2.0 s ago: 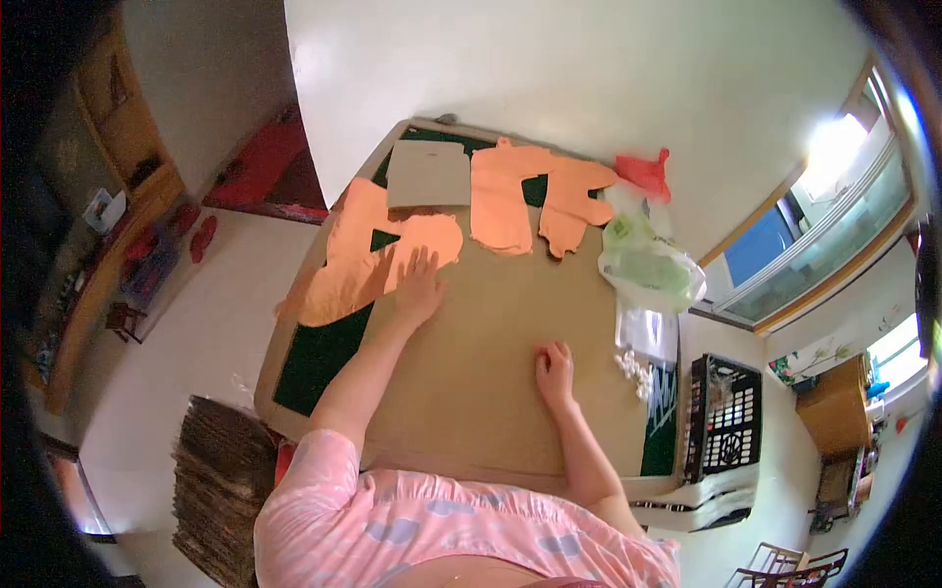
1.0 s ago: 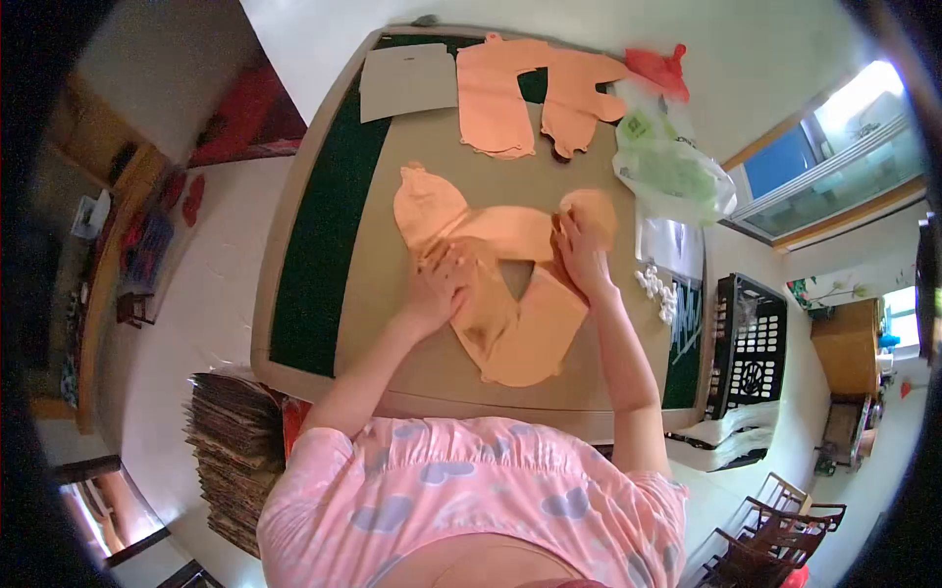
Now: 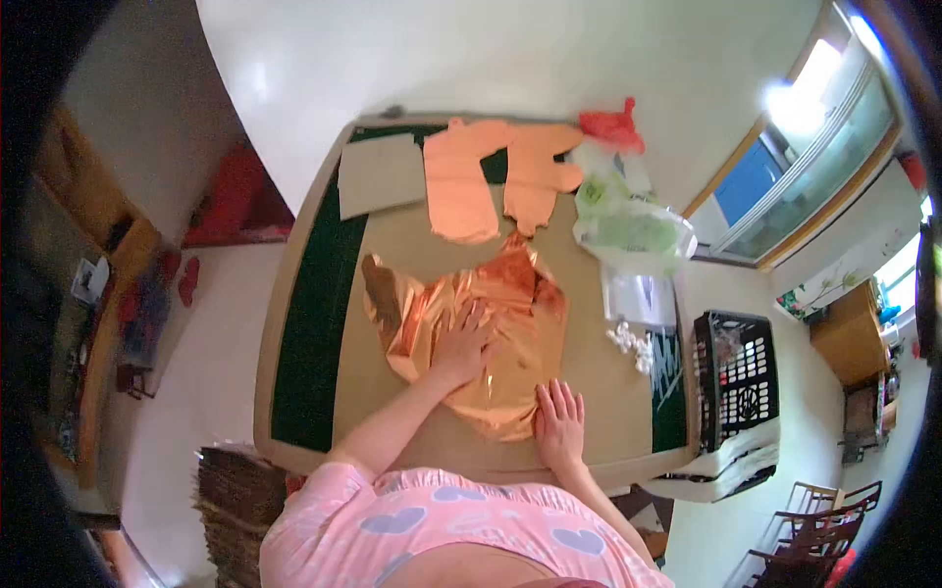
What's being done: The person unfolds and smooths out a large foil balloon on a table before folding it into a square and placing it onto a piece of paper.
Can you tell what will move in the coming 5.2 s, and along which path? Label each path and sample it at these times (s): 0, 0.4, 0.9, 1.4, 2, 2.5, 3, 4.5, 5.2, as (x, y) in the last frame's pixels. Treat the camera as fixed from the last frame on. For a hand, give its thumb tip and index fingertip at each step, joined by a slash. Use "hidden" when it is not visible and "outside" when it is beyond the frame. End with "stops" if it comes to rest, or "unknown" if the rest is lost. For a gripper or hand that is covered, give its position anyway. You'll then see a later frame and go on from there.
rose-gold foil letter A balloon: (471, 316) (362, 332) (324, 294) (331, 272) stops
rose-gold foil letter A balloon: (508, 404) (487, 359) (477, 360) (472, 356) (487, 357) (477, 370) (494, 338) (504, 332) (485, 345)
rose-gold foil letter E balloon: (537, 173) (537, 173) (537, 173) (537, 173) (537, 173) (537, 173) (537, 173) (538, 170) (529, 238)
left hand: (494, 343)/(495, 310) (379, 334)/(367, 313) (354, 263)/(334, 253) (361, 255)/(351, 241) (438, 380)/(437, 350) (431, 369)/(435, 359) (434, 355)/(432, 339) (526, 245)/(522, 221) (452, 362)/(453, 333)
right hand: (540, 414)/(544, 386) (540, 410)/(545, 388) (539, 413)/(545, 388) (545, 413)/(546, 395) (561, 332)/(570, 306) (533, 356)/(530, 349) (599, 311)/(605, 298) (560, 146)/(570, 153) (547, 280)/(548, 282)

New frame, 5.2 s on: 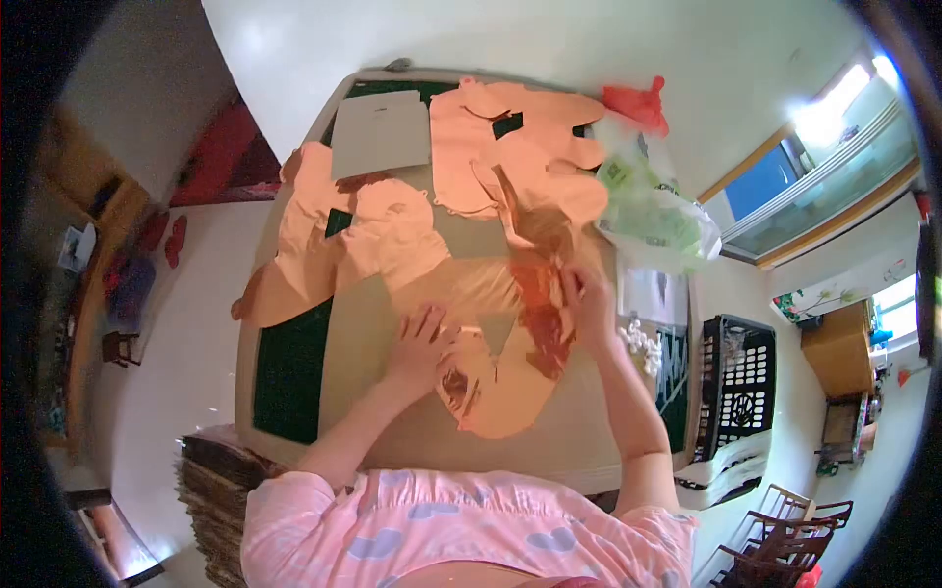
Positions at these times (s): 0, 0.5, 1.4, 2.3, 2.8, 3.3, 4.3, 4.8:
rose-gold foil letter A balloon: (486, 331) (432, 324) (421, 317) stops
rose-gold foil letter E balloon: (548, 220) (514, 342) (510, 333) (502, 328) stops
large rose-gold foil letter balloon: (461, 150) (461, 150) (461, 150) (463, 141) (465, 142) (464, 139) (467, 138) (507, 97)
left hand: (450, 353)/(454, 321) (430, 375)/(426, 337) (425, 348)/(421, 313) (452, 226)/(457, 210) (456, 194)/(452, 189) (469, 191)/(473, 171) (467, 181)/(465, 164) (471, 174)/(477, 138)
right hand: (566, 273)/(566, 275) (505, 417)/(507, 403) (549, 306)/(561, 281) (494, 214)/(481, 194) (482, 193)/(473, 182) (492, 167)/(495, 167) (489, 166)/(495, 164) (557, 99)/(557, 101)

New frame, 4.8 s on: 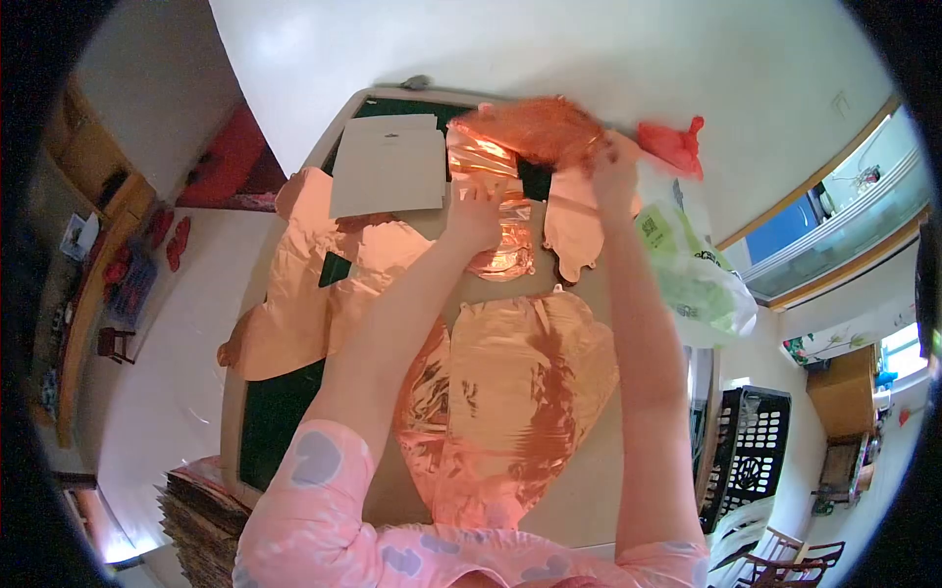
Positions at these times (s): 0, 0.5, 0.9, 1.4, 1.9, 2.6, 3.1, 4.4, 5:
large rose-gold foil letter balloon: (537, 132) (773, 89) (744, 165) (777, 374) (763, 557) outside outside (477, 362) (504, 416)
left hand: (490, 222)/(501, 180) (488, 223)/(500, 176) (495, 319)/(514, 280) unknown
right hand: (600, 144)/(598, 145) (834, 172)/(847, 165) (846, 249)/(847, 238) unknown

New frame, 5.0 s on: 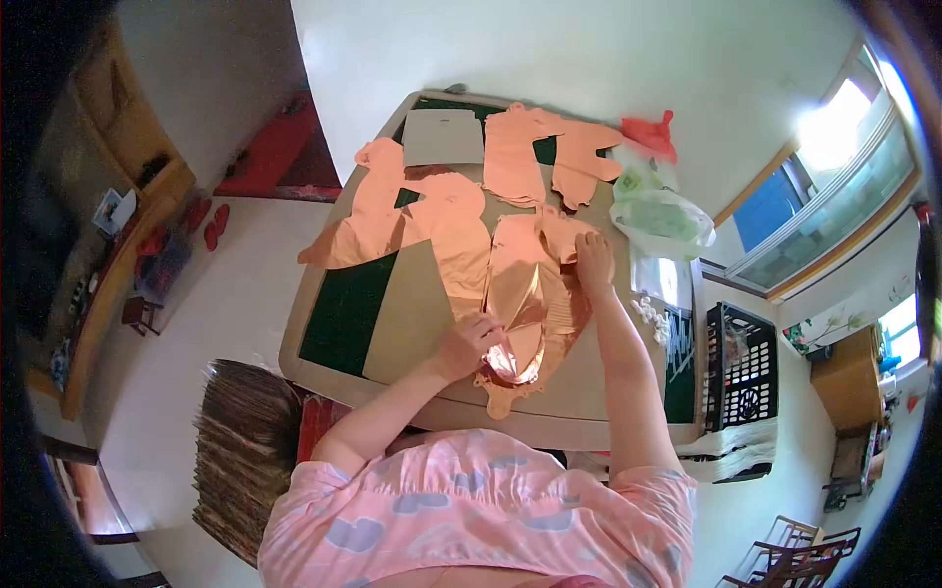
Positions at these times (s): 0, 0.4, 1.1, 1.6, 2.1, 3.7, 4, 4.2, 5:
left hand: (492, 346)/(498, 338) (489, 356)/(499, 346) (490, 351)/(500, 341) (379, 307)/(408, 271) (571, 486)/(604, 476) outside (381, 400)/(384, 394) (460, 334)/(462, 314) (465, 339)/(468, 318)
right hand: (580, 249)/(581, 241) (588, 290)/(593, 272) (570, 327)/(576, 308) (609, 349)/(614, 311) (607, 287)/(611, 263) (726, 570)/(719, 573) (710, 429)/(707, 424) (589, 316)/(589, 300) (570, 305)/(569, 288)

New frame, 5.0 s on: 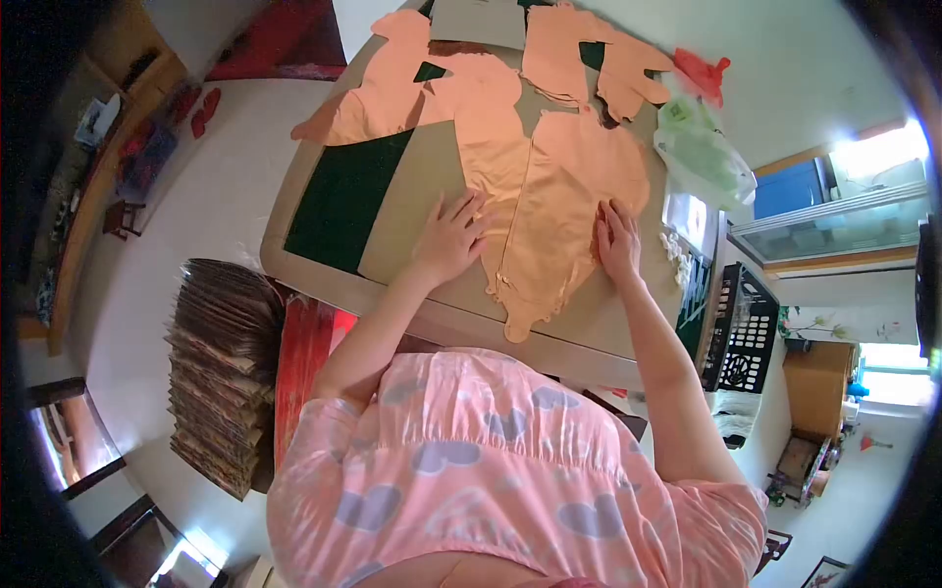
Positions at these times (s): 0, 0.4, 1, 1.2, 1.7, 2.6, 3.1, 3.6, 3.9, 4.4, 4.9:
left hand: (483, 240)/(490, 216) (540, 265)/(551, 249) (526, 295)/(542, 274) (514, 300)/(532, 282) (498, 250)/(504, 217) (506, 244)/(511, 217) (529, 301)/(546, 279) (519, 301)/(527, 290) (514, 314)/(526, 299) (561, 217)/(570, 195) (560, 215)/(568, 190)

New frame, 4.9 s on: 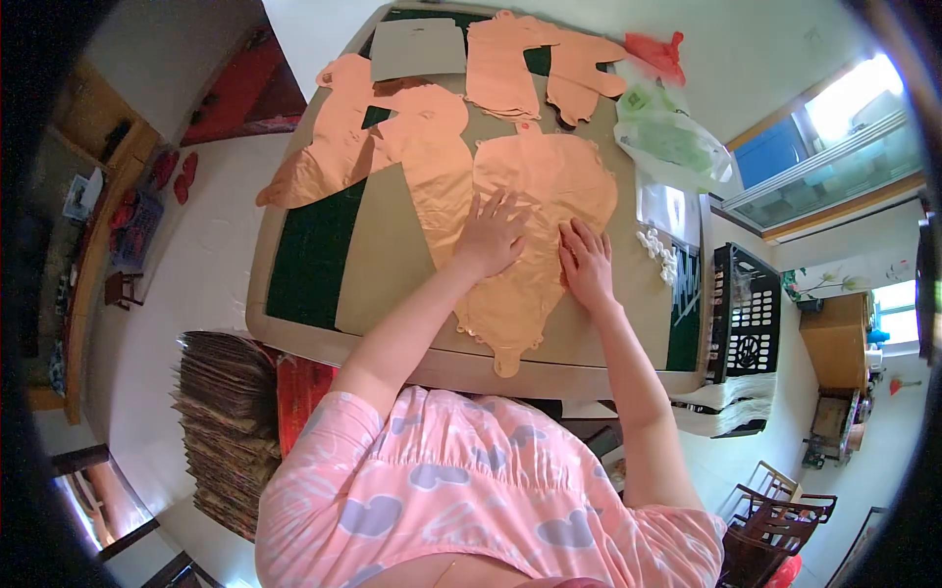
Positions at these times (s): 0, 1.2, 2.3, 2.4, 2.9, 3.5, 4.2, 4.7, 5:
left hand: (523, 237)/(527, 209) (523, 274)/(528, 241) (523, 270)/(522, 235) (522, 270)/(521, 242) (521, 238)/(529, 213) (540, 232)/(542, 191) (537, 230)/(532, 190) stops
right hand: (565, 248)/(570, 225) (570, 240)/(570, 226) (552, 249)/(556, 224) (554, 249)/(557, 224) (540, 256)/(541, 231) (544, 252)/(545, 232) (576, 130)/(580, 134) (585, 144)/(593, 142) (596, 151)/(604, 148)

